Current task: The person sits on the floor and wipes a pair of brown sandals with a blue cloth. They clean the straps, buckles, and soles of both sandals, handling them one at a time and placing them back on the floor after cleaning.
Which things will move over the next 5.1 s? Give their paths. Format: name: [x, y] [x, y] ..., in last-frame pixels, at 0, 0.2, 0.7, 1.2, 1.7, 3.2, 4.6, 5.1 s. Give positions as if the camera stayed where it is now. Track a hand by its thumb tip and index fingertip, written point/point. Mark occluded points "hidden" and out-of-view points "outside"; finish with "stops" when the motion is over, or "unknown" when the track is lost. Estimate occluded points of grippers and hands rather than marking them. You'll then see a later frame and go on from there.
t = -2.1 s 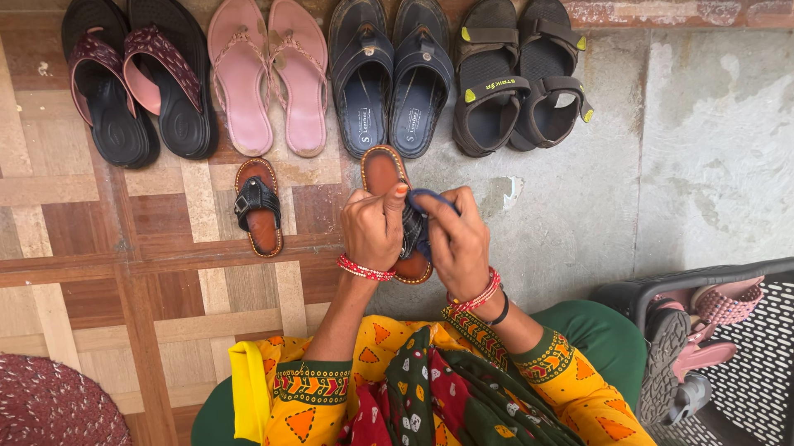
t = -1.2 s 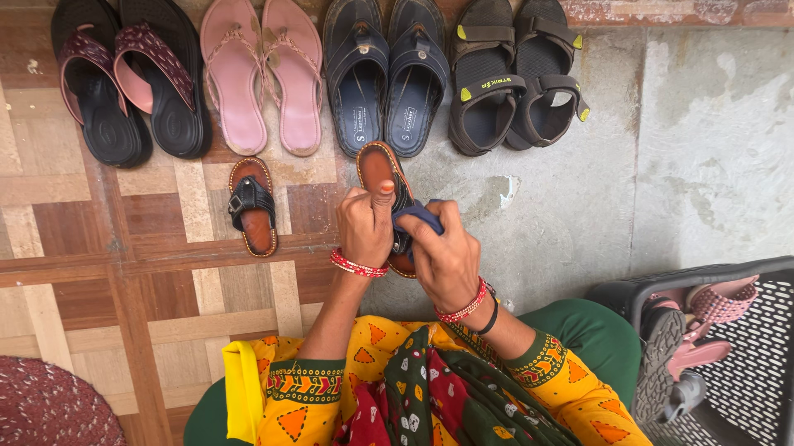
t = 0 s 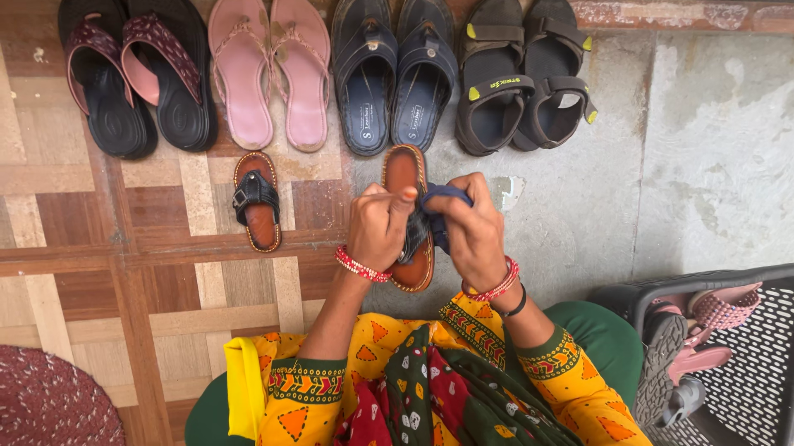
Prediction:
brown sandal with black buckled strap: [408, 219] [398, 212] [387, 200] [398, 216] [396, 211] [407, 214] [380, 196] [397, 207]
blue cloth: [440, 211] [428, 207] [413, 262] [436, 214] [422, 272] [432, 220] [421, 230] [420, 236]
left hand: [411, 191]/[405, 216] [380, 182]/[402, 198] [379, 195]/[394, 206] [376, 187]/[395, 210] [390, 195]/[397, 213] [396, 193]/[387, 213] [359, 166]/[350, 193] [390, 182]/[365, 206]
right hand: [447, 210]/[428, 204] [431, 225]/[408, 211] [418, 244]/[398, 236] [419, 240]/[398, 219] [422, 245]/[398, 233] [443, 209]/[424, 185] [417, 276]/[393, 267] [434, 221]/[412, 207]

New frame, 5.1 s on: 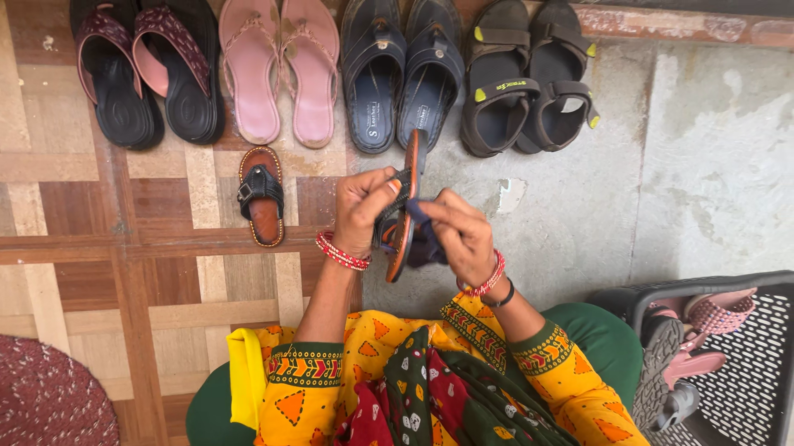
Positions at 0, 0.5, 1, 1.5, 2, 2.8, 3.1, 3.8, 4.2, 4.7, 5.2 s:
brown sandal with black buckled strap: [402, 207] [402, 212] [424, 197] [424, 203] [427, 201] [429, 199] [428, 194] [434, 206] [424, 196] [435, 167] [402, 165]
blue cloth: [424, 235] [440, 216] [460, 199] [452, 194] [448, 210] [460, 194] [475, 188] [473, 209] [479, 199] [464, 205] [456, 212]
left hand: [396, 183]/[371, 206] [395, 191]/[369, 213] [424, 198]/[415, 206] [423, 194]/[404, 207] [428, 199]/[409, 206] [429, 204]/[410, 211] [424, 201]/[407, 208] [423, 212]/[408, 218] [418, 204]/[401, 215] [400, 180]/[392, 199] [354, 166]/[369, 177]
right hand: [439, 221]/[417, 207] [443, 228]/[424, 208] [454, 208]/[440, 178] [462, 199]/[457, 170] [460, 203]/[453, 173] [482, 184]/[474, 154] [455, 208]/[444, 179] [491, 169]/[471, 155] [434, 225]/[431, 194] [450, 201]/[458, 192] [431, 221]/[441, 204]

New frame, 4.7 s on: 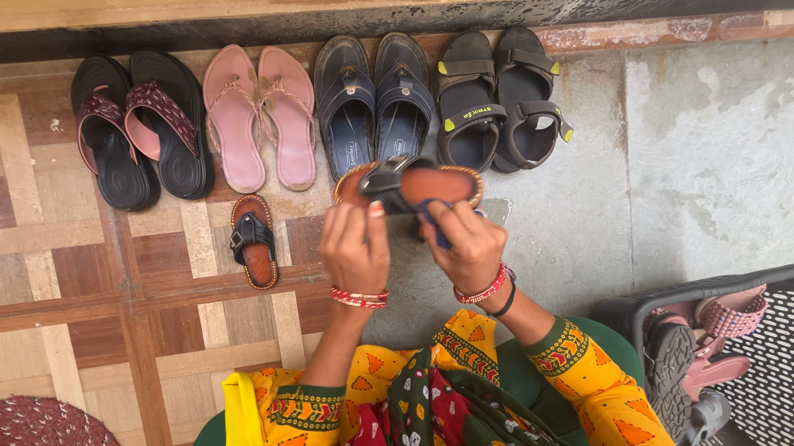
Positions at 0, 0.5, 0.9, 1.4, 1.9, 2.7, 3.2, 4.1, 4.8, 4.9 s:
brown sandal with black buckled strap: [408, 186] [379, 187] [378, 186] [381, 204] [376, 203] [385, 227] [387, 236] [393, 250] [391, 255] [392, 258]
blue cloth: [437, 219] [429, 227] [443, 211] [418, 245] [427, 218] [422, 224] [416, 234] [442, 219] stops
left hand: [376, 202]/[370, 220] [333, 193]/[349, 202] [326, 192]/[341, 196] [341, 191]/[349, 195] [334, 193]/[339, 195] [350, 197]/[367, 201] [363, 199]/[381, 199] [375, 206]/[386, 215] [372, 211]/[389, 219] [378, 212]/[396, 222]
right hand: [423, 217]/[428, 207] [408, 238]/[414, 221] [420, 238]/[404, 230] [432, 240]/[414, 221] [428, 230]/[411, 207] [432, 222]/[413, 199] [430, 236]/[412, 216] [453, 209]/[439, 186] [452, 235]/[439, 217] [458, 228]/[447, 208]

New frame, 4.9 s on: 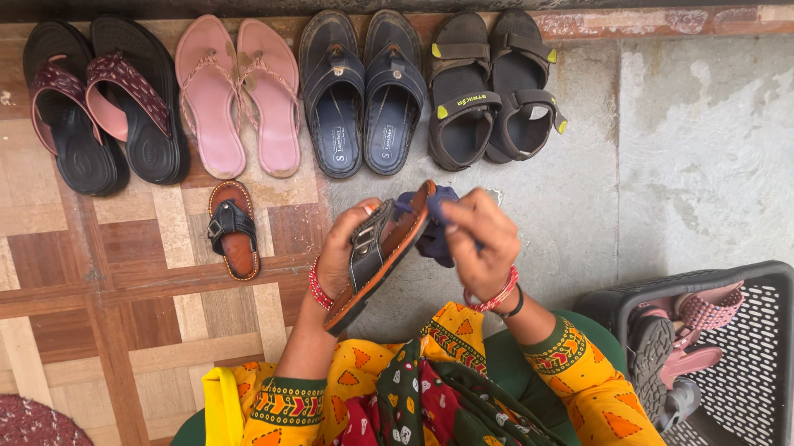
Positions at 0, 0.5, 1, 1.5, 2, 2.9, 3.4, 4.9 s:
brown sandal with black buckled strap: [381, 255] [384, 258] [375, 253] [361, 227] [367, 207] [377, 225] stops
blue cloth: [434, 223] [438, 225] [430, 226] [423, 187] [438, 192] [390, 244] [396, 237] [407, 229]
left hand: [367, 207]/[386, 218] [376, 204]/[394, 216] [363, 204]/[377, 218] [326, 192]/[342, 197] [350, 188]/[341, 214] [353, 194]/[349, 216] [360, 199]/[361, 211] [354, 192]/[354, 214]
right hand: [452, 226]/[441, 206] [458, 234]/[443, 217] [446, 194]/[432, 179] [424, 210]/[454, 176] [455, 203]/[467, 190] [405, 276]/[371, 244] [410, 255]/[379, 232] [415, 248]/[388, 236]

